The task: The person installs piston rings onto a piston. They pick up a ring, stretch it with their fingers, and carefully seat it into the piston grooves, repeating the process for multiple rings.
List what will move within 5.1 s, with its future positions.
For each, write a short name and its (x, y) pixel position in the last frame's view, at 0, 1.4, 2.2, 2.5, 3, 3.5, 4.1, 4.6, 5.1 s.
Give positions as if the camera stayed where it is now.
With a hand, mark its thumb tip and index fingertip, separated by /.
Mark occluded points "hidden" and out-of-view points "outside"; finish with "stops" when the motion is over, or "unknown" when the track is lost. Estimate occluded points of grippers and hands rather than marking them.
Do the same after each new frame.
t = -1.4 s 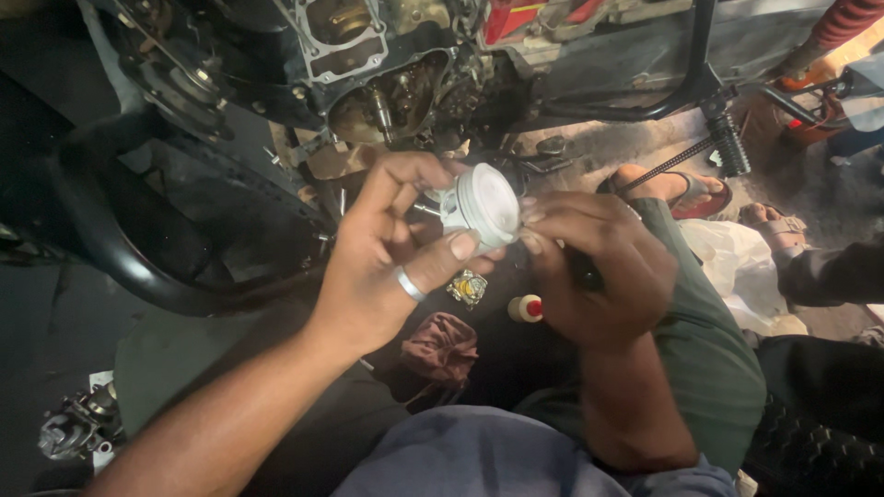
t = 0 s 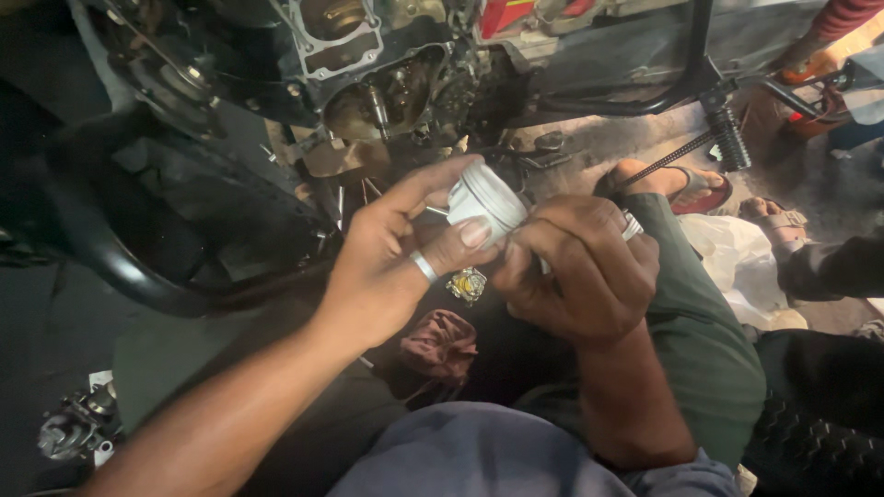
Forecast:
silver piston: (485, 206) (468, 192) (411, 208) (413, 232) (410, 246) (400, 217) (398, 216) (395, 208) (444, 219)
thin dark piston ring: hidden hidden hidden hidden hidden hidden (489, 240) (468, 203) (502, 198)
left hand: (474, 234)/(481, 165) (474, 239)/(458, 144) (436, 255)/(431, 178) (431, 281)/(419, 180) (421, 297)/(415, 192) (418, 267)/(412, 181) (450, 249)/(407, 182) (452, 232)/(412, 163) (466, 280)/(450, 171)
right hand: (516, 226)/(528, 231) (497, 224)/(504, 207) (496, 259)/(500, 261) (477, 279)/(479, 276) (467, 278)/(469, 271) (494, 245)/(492, 231) (525, 239)/(547, 230) (487, 247)/(477, 243) (501, 254)/(513, 250)

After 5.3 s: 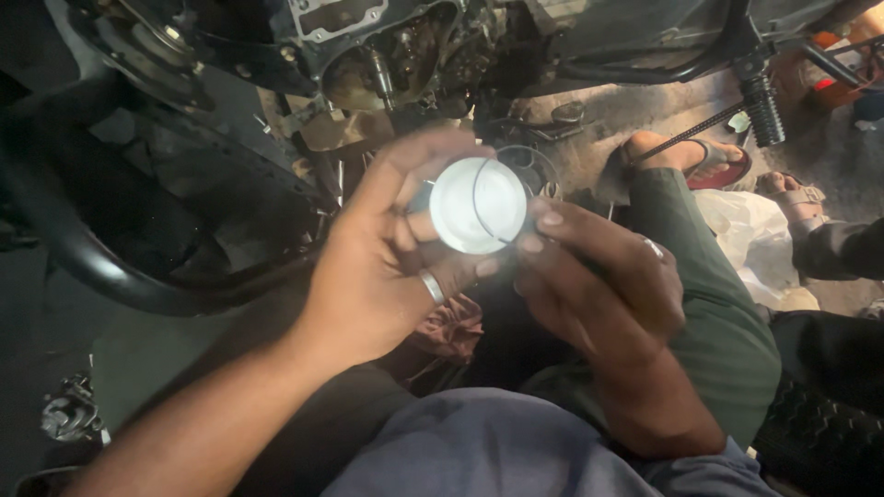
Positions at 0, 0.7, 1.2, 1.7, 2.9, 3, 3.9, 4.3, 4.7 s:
silver piston: (478, 206) (487, 194) (487, 192) (485, 190) (485, 199) (483, 200) (500, 192) (490, 185) (482, 178)
thin dark piston ring: (518, 193) (521, 185) (531, 184) (530, 185) (499, 197) (498, 198) (515, 189) (504, 180) (495, 174)
left hand: (484, 265)/(469, 143) (496, 258)/(475, 135) (475, 232)/(472, 138) (474, 236)/(468, 135) (481, 248)/(465, 149) (482, 248)/(463, 140) (491, 252)/(483, 143) (481, 233)/(473, 142) (478, 224)/(465, 145)
right hand: (522, 245)/(534, 242) (514, 250)/(534, 241) (523, 229)/(534, 234) (519, 230)/(533, 237) (544, 215)/(563, 215) (542, 220)/(561, 221) (544, 230)/(567, 219) (524, 215)/(553, 207) (515, 207)/(534, 210)

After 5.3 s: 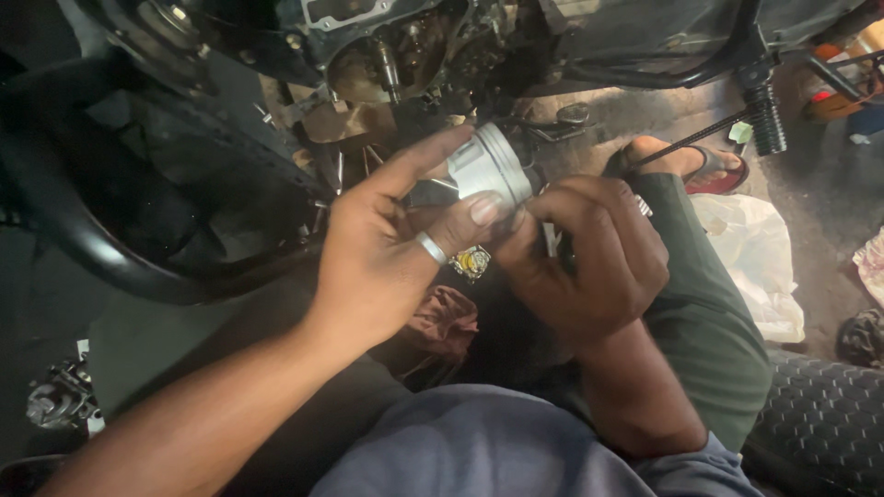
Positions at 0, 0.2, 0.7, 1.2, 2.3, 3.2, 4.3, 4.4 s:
silver piston: (489, 171) (489, 168) (486, 170) (485, 165) (503, 227) (502, 219) (527, 264) (529, 264)
left hand: (486, 213)/(469, 133) (487, 207)/(472, 130) (484, 209)/(469, 130) (480, 206)/(464, 126) (482, 232)/(461, 169) (494, 250)/(477, 178) (506, 315)/(512, 238) (512, 311)/(523, 237)
right hand: (513, 200)/(540, 200) (512, 199)/(536, 202) (513, 198)/(536, 202) (516, 208)/(540, 201) (507, 279)/(533, 224) (509, 270)/(536, 182) (517, 312)/(550, 255) (517, 312)/(553, 256)

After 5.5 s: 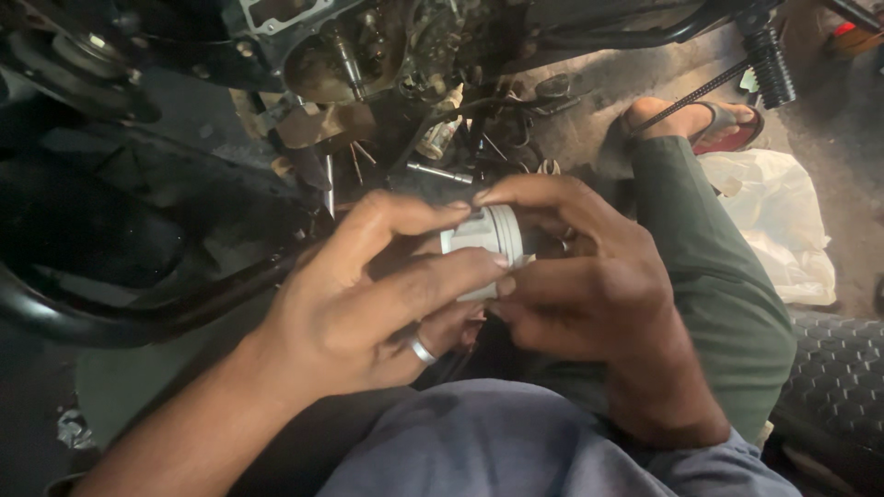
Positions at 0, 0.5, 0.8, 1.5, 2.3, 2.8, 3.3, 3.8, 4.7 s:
silver piston: (483, 248) (482, 247) (475, 245) (468, 231) (471, 255) (475, 255) (469, 257) (475, 266) (471, 253)
left hand: (477, 313)/(491, 268) (482, 310)/(491, 260) (463, 306)/(479, 252) (470, 281)/(481, 209) (464, 317)/(465, 269) (463, 313)/(478, 275) (462, 314)/(460, 253) (461, 316)/(457, 248) (457, 304)/(476, 257)
right hand: (488, 306)/(499, 274) (488, 306)/(538, 243) (491, 297)/(487, 279) (494, 269)/(483, 258) (482, 298)/(489, 283) (480, 298)/(497, 293) (477, 302)/(512, 277) (481, 302)/(494, 221) (483, 311)/(490, 288)

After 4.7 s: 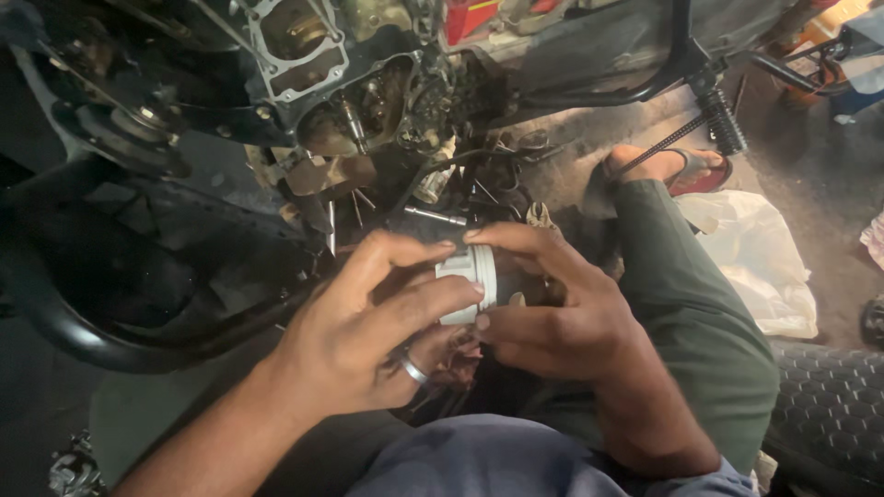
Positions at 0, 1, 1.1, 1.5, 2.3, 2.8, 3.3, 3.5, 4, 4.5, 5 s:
left hand: (455, 331)/(471, 286) (456, 338)/(457, 280) (459, 338)/(463, 288) (459, 331)/(459, 278) (459, 342)/(454, 278) (461, 345)/(462, 291) (460, 341)/(479, 296) (459, 334)/(478, 286) (458, 342)/(453, 278) (465, 347)/(453, 291) (462, 349)/(450, 292)
right hand: (480, 338)/(485, 314) (480, 315)/(489, 305) (477, 314)/(490, 301) (480, 320)/(490, 311) (482, 344)/(491, 260) (474, 328)/(511, 303) (473, 319)/(487, 307) (472, 321)/(484, 309) (476, 357)/(514, 271) (480, 341)/(488, 260) (475, 350)/(500, 243)

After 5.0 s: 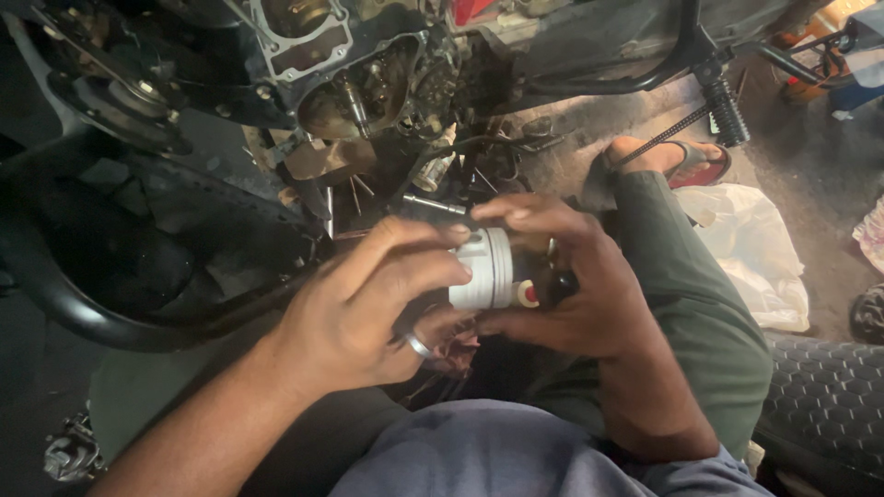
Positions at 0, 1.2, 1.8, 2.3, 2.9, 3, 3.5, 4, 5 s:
silver piston: (479, 269) (480, 282) (456, 239) (450, 267) (437, 258) (430, 250) (431, 240) (438, 233) (402, 256)
left hand: (467, 325)/(458, 265) (460, 327)/(485, 244) (452, 269)/(447, 194) (450, 302)/(442, 224) (438, 330)/(428, 222) (434, 326)/(428, 200) (415, 290)/(431, 186) (423, 278)/(438, 186) (462, 281)/(410, 192)
right hand: (480, 325)/(509, 218) (479, 317)/(499, 238) (496, 326)/(535, 157) (480, 338)/(478, 222) (462, 272)/(461, 259) (450, 277)/(450, 263) (452, 277)/(449, 263) (460, 277)/(453, 263) (578, 191)/(562, 196)

